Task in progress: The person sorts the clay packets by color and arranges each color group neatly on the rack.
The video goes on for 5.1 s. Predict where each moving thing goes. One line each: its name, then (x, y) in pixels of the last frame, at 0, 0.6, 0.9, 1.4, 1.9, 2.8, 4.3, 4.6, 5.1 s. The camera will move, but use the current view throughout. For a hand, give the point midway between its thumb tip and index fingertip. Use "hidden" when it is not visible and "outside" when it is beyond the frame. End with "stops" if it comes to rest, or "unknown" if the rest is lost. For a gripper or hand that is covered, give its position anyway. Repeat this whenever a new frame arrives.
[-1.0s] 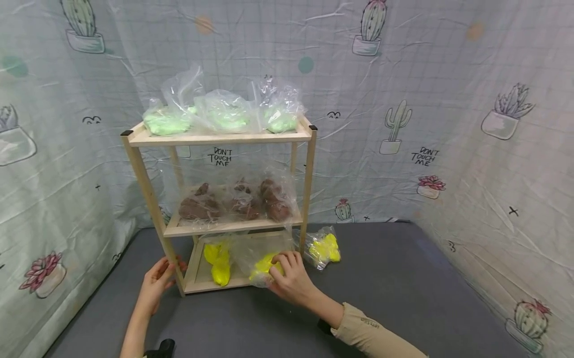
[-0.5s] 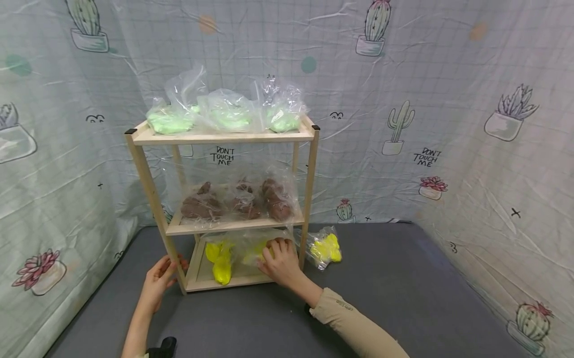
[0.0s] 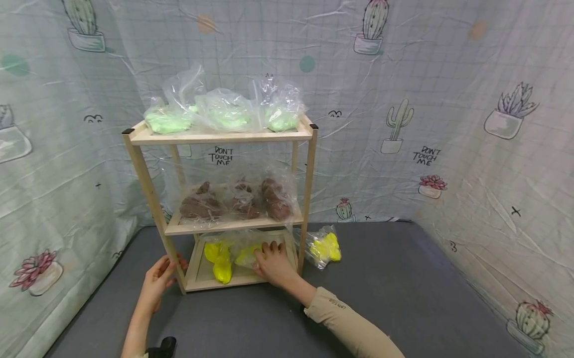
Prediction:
right hand: (254, 259) (252, 272) (254, 278) (248, 276) (254, 276) (311, 283) (327, 248) stops

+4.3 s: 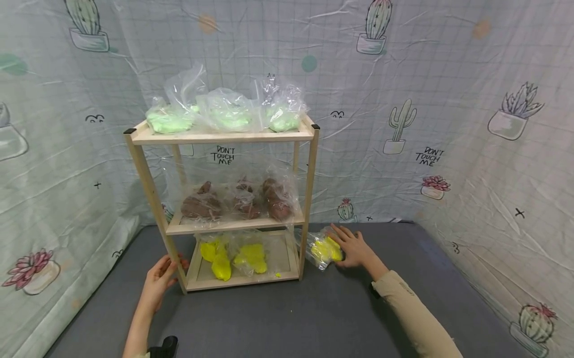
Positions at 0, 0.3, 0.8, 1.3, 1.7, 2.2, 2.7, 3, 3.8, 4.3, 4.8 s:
yellow clay in clear plastic bag: (325, 250) (325, 249) (326, 249) (326, 257) (330, 263) (340, 270) (354, 274) (355, 279) (312, 285) (287, 283) (265, 268)
right hand: (328, 249) (326, 250) (327, 250) (328, 261) (335, 269) (345, 273) (362, 280) (360, 283) (315, 294) (285, 292) (259, 274)

